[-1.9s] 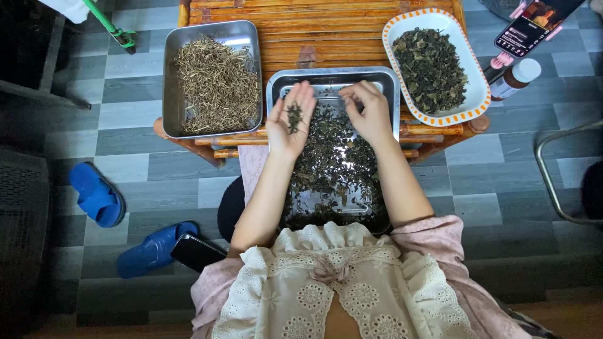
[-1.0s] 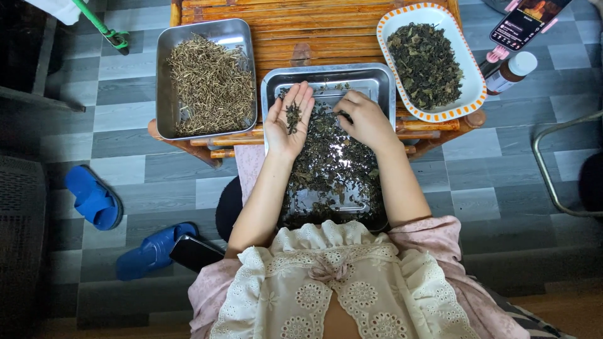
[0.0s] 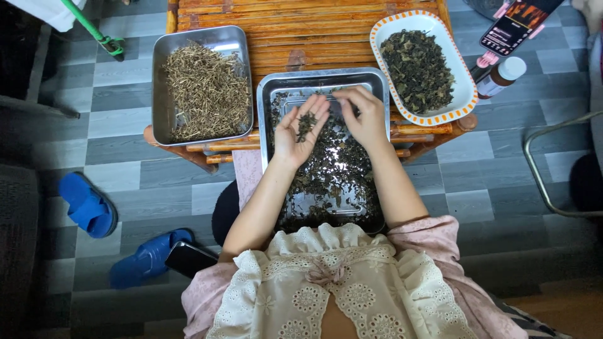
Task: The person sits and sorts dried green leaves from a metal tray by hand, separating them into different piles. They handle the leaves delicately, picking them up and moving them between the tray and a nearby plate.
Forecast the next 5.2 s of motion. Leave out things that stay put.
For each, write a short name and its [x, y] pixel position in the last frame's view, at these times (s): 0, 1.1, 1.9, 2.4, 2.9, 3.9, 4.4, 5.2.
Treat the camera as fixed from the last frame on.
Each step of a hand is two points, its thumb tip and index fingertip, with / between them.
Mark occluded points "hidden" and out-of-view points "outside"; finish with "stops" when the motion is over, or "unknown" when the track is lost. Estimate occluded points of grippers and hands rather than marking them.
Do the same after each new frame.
left hand: [295, 108]/[315, 95] [286, 106]/[305, 92] [309, 114]/[325, 110] [290, 107]/[313, 96] [298, 112]/[320, 103] [280, 108]/[299, 97] [289, 109]/[309, 99] [286, 109]/[300, 103]
right hand: [344, 98]/[332, 93] [335, 114]/[334, 106] [326, 115]/[322, 106] [349, 106]/[340, 101] [330, 117]/[320, 109] [337, 126]/[332, 115] [339, 122]/[333, 110] [336, 118]/[331, 111]

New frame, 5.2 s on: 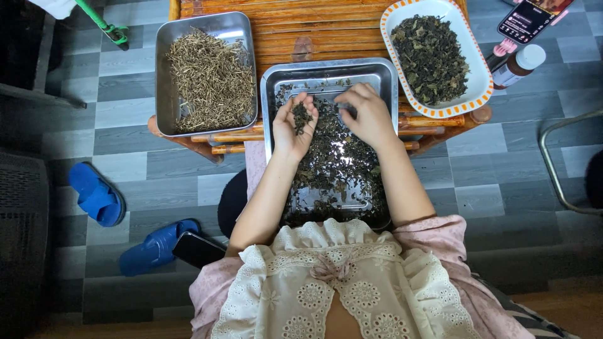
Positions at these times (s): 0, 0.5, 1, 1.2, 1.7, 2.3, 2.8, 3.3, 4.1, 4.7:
small bunch of dried green leaves: [301, 117] [302, 117] [302, 118] [303, 118] [310, 121] [324, 129] stops
left hand: [290, 100]/[305, 94] [291, 101]/[307, 94] [290, 100]/[306, 95] [292, 101]/[308, 95] [309, 103]/[320, 99] [329, 107]/[334, 108] [330, 108]/[333, 111] [328, 107]/[331, 111] stops
right hand: [342, 110]/[337, 102] [345, 109]/[338, 99] [351, 103]/[347, 93] [351, 103]/[349, 95] [348, 97]/[350, 94] [339, 105]/[333, 101] [336, 106]/[334, 106] stops

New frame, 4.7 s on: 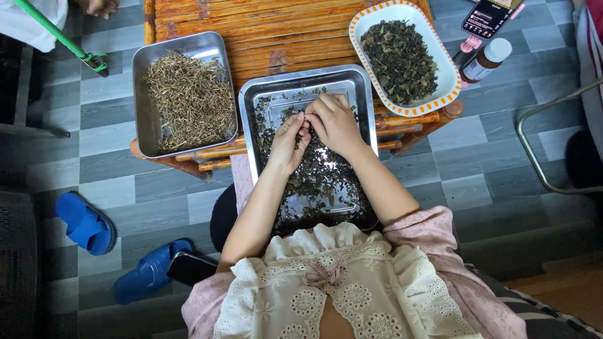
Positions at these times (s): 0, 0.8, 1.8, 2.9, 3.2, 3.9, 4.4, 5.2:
right hand: [308, 114]/[310, 115] [310, 114]/[313, 118] [309, 110]/[310, 110] [312, 106]/[311, 106] [311, 107]/[310, 106] [307, 109]/[306, 103] [308, 109]/[308, 105] [308, 110]/[311, 109]

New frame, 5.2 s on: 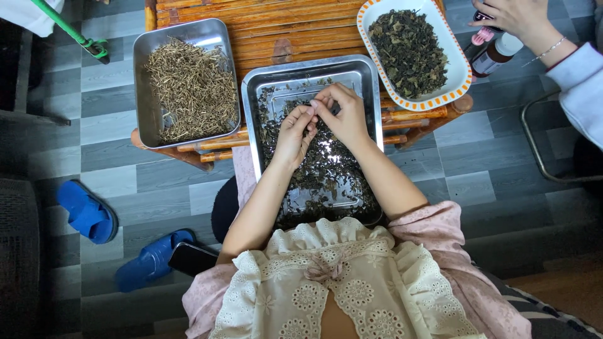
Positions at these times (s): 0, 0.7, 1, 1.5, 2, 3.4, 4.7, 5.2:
small bunch of dried green leaves: [305, 133] [305, 132] [305, 132] [304, 130] [302, 128] [273, 120] [286, 123] [286, 125]
left hand: [312, 110]/[313, 114] [311, 109]/[315, 113] [311, 109]/[315, 112] [307, 108]/[313, 113] [299, 106]/[312, 111] [263, 100]/[275, 98] [283, 103]/[293, 107] [284, 104]/[293, 107]
right hand: [313, 102]/[316, 101] [316, 99]/[317, 103] [317, 98]/[318, 102] [320, 100]/[312, 94] [318, 99]/[314, 97] [311, 116]/[307, 114] [312, 121]/[316, 120] [314, 120]/[316, 120]

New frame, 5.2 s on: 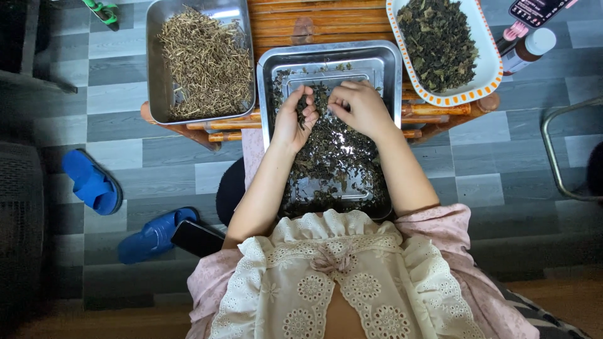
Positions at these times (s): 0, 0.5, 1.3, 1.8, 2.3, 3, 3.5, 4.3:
small bunch of dried green leaves: [301, 109] [300, 111] [303, 112] [315, 114] [318, 119] [317, 119] [316, 119] [315, 113]
left hand: [302, 87]/[310, 91] [302, 88]/[310, 91] [304, 89]/[313, 91] [317, 90]/[330, 93] [324, 92]/[331, 97] [324, 94]/[331, 98] [325, 94]/[329, 99] [317, 95]/[328, 95]
right hand: [331, 106]/[333, 106] [328, 115]/[330, 110] [328, 104]/[329, 104] [331, 89]/[332, 91] [328, 92]/[328, 95] [330, 93]/[329, 96] [329, 95]/[330, 97] [357, 73]/[359, 74]

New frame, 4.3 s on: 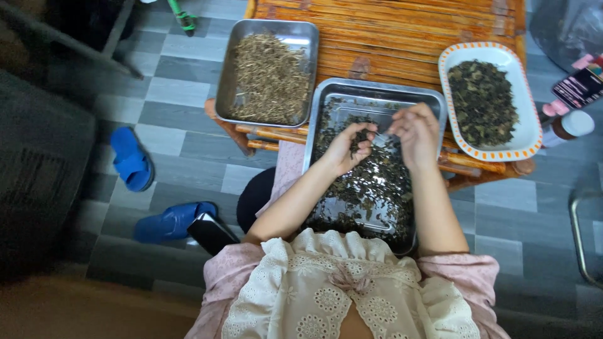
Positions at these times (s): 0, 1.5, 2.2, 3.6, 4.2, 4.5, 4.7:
right hand: [407, 114]/[408, 114] [375, 122]/[380, 117] stops

